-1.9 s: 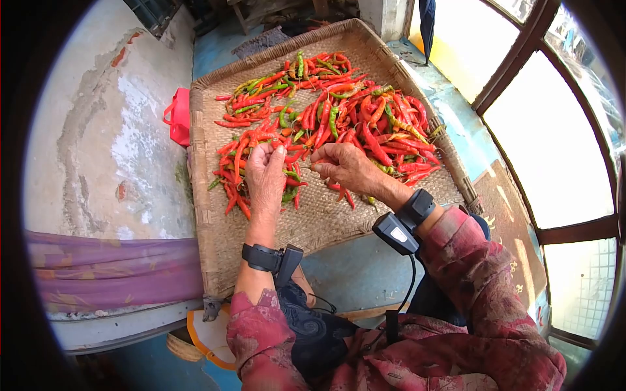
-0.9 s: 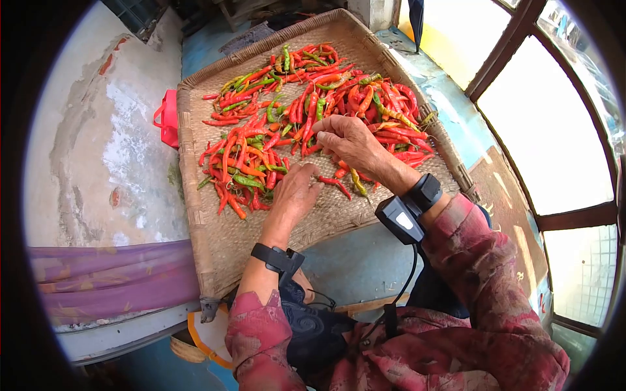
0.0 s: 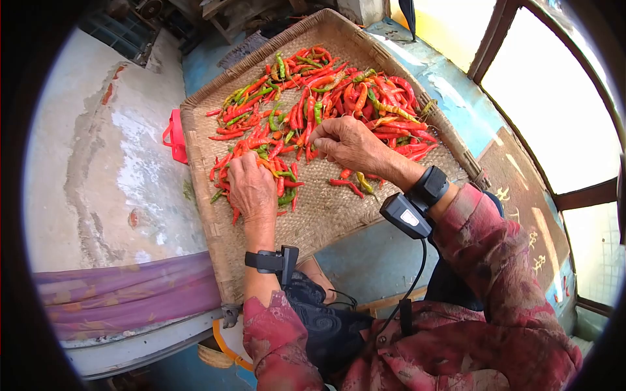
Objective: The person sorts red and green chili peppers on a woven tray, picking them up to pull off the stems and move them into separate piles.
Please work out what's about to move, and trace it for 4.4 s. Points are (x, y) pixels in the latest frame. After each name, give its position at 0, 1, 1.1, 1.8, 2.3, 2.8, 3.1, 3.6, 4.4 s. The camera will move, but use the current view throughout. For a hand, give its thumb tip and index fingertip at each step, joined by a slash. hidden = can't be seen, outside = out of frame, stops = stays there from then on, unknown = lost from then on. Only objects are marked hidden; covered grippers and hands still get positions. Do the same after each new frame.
yellow-green chili: (365, 183) (365, 183) (341, 181) (286, 149) (296, 137) (250, 157) hidden hidden hidden
slim red chili: (347, 186) (347, 186) (346, 191) (290, 162) (228, 159) hidden hidden hidden hidden
large red chili: hidden hidden hidden (313, 135) (319, 125) (321, 121) (315, 137) (229, 158) hidden
curved orange-red chili: hidden hidden hidden (330, 187) (330, 187) (330, 187) (330, 187) (330, 187) (312, 158)
left hand: (265, 169)/(262, 159) (340, 188)/(341, 173) (336, 191)/(331, 178) (304, 162)/(307, 159) (238, 158)/(220, 155) (259, 154)/(266, 158) (258, 155)/(254, 153) (233, 154)/(238, 154) (299, 166)/(301, 155)
right hand: (320, 145)/(315, 143) (333, 124)/(332, 127) (331, 124)/(330, 126) (298, 161)/(313, 172) (309, 148)/(319, 162) (311, 142)/(320, 153) (311, 160)/(316, 159) (317, 144)/(319, 145) (348, 96)/(348, 108)

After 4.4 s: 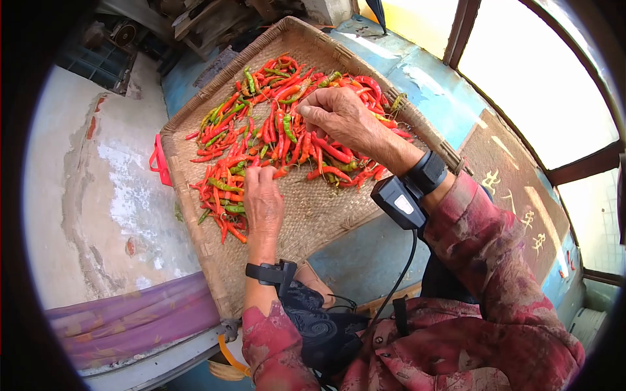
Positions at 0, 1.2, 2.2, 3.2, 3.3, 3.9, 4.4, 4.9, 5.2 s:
long yellow-green chili: hidden (286, 171) (267, 168) (265, 141) (268, 138) (269, 143) (273, 149) (233, 178) (214, 187)
wrinkled light green chili: hidden hidden (292, 167) (286, 153) (286, 151) (290, 158) (293, 167) (289, 171) (292, 157)
short red chili: hidden hidden (266, 184) (270, 160) (271, 159) (271, 164) hidden hidden hidden
dark green chili: hidden hidden (301, 201) (273, 200) (276, 199) (285, 197) (292, 207) stops
left hand: (272, 181)/(271, 170) (292, 170)/(283, 163) (275, 178)/(265, 161) (275, 177)/(269, 168) (273, 176)/(267, 167) (273, 175)/(268, 166) (228, 172)/(220, 166) (245, 172)/(253, 166) (199, 189)/(199, 186)
right hand: (301, 108)/(305, 119) (306, 111)/(310, 122) (289, 185)/(290, 172) (272, 171)/(276, 175) (271, 170)/(277, 175) (279, 174)/(278, 171) (283, 180)/(284, 173) (274, 187)/(279, 182) (280, 176)/(282, 172)

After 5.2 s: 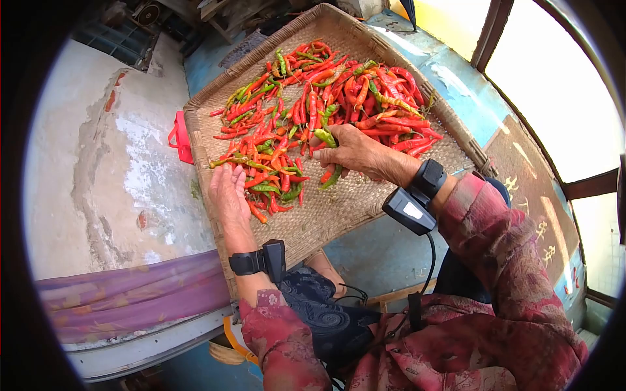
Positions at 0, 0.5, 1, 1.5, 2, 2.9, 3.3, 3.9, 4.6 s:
wrinkled light green chili: (326, 138) (314, 143) (284, 141) (238, 173) (238, 173) (238, 173) (238, 173) hidden hidden
dark green chili: (333, 177) (330, 153) (328, 130) (320, 129) (236, 162) hidden hidden hidden hidden
small orange chili: hidden hidden hidden hidden hidden (304, 162) (301, 174) (250, 170) (212, 182)
long orange chili: hidden hidden hidden hidden hidden (328, 154) (314, 154) (283, 185) (260, 181)
left hand: (224, 163)/(223, 161) (325, 169)/(317, 163) (293, 164)/(289, 165) (306, 156)/(303, 153) (251, 156)/(258, 160) (327, 174)/(323, 178) (323, 173)/(323, 176) (265, 164)/(270, 165) (223, 170)/(214, 169)
right hand: (314, 155)/(315, 152) (304, 160)/(309, 159) (316, 151)/(316, 151) (315, 136)/(308, 144) (317, 130)/(317, 122) (334, 119)/(337, 130) (300, 170)/(316, 174) (311, 161)/(313, 159) (325, 170)/(335, 167)

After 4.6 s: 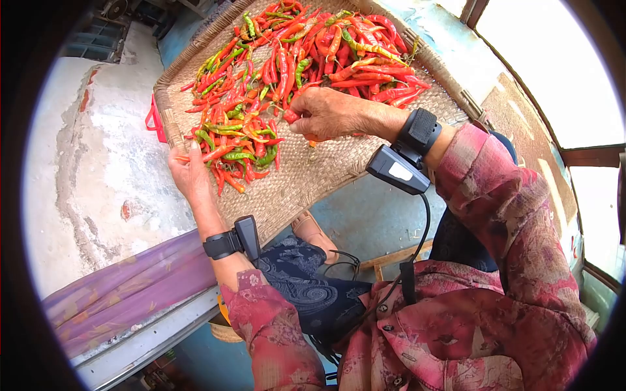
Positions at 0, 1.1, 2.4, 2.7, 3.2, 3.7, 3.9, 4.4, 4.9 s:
small orange chili: (182, 158) (231, 195) stops
thin red chili: hidden hidden hidden (293, 83) (278, 107) (201, 132) hidden hidden hidden
left hand: (190, 143)/(182, 144) (318, 131)/(309, 132) (291, 137)/(283, 127) (295, 123)/(286, 114) (305, 116)/(304, 119) (202, 134)/(195, 133) (295, 121)/(291, 115) (335, 127)/(330, 125) (313, 105)/(312, 103)
right hand: (294, 128)/(306, 124) (317, 44)/(319, 54) (316, 111)/(307, 101) (295, 94)/(302, 97) (285, 117)/(284, 115) (355, 97)/(354, 88) (362, 109)/(362, 100) (353, 103)/(352, 96) (295, 95)/(303, 89)

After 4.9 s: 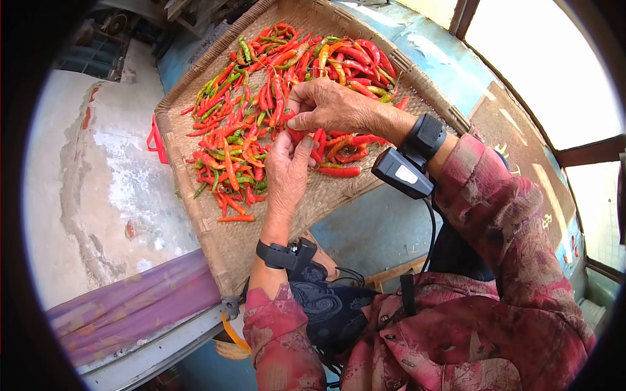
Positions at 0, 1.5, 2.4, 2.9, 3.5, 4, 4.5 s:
pointed red chili: hidden (316, 61) (247, 151) hidden hidden hidden hidden
left hand: (308, 133)/(306, 129) (289, 139)/(285, 132) (258, 155)/(250, 151) (297, 156)/(280, 143) (228, 171)/(219, 167) (255, 156)/(241, 142) (295, 142)/(289, 131)
right hand: (290, 124)/(298, 117) (331, 67)/(338, 63) (280, 111)/(287, 109) (289, 123)/(295, 117) (376, 105)/(370, 91) (380, 115)/(377, 107) (310, 102)/(323, 108)

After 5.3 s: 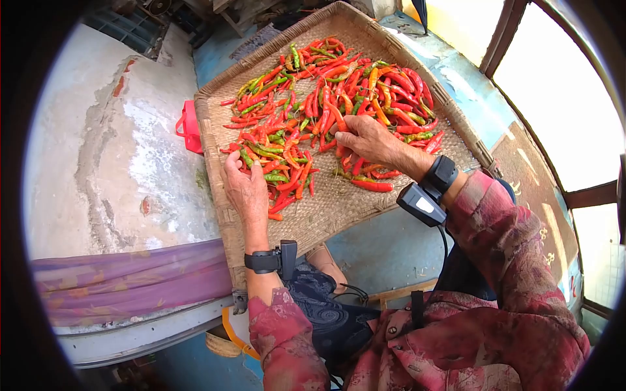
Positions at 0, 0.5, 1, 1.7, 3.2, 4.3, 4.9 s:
large orange-red chili: (338, 119) (296, 135) hidden hidden hidden hidden hidden
long red chili: hidden hidden hidden (347, 144) (248, 153) (251, 161) (251, 161)
tapered red chili: hidden hidden hidden hidden hidden (359, 142) (288, 148)
left hand: (256, 161)/(242, 153) (308, 153)/(302, 158) (238, 168)/(228, 161) (355, 157)/(340, 141) (280, 164)/(272, 159) (350, 154)/(337, 137) (293, 167)/(268, 141)
right hand: (336, 138)/(337, 137) (349, 126)/(349, 121) (390, 142)/(383, 136) (351, 145)/(346, 140) (353, 140)/(346, 130) (345, 105)/(360, 117) (348, 91)/(348, 105)

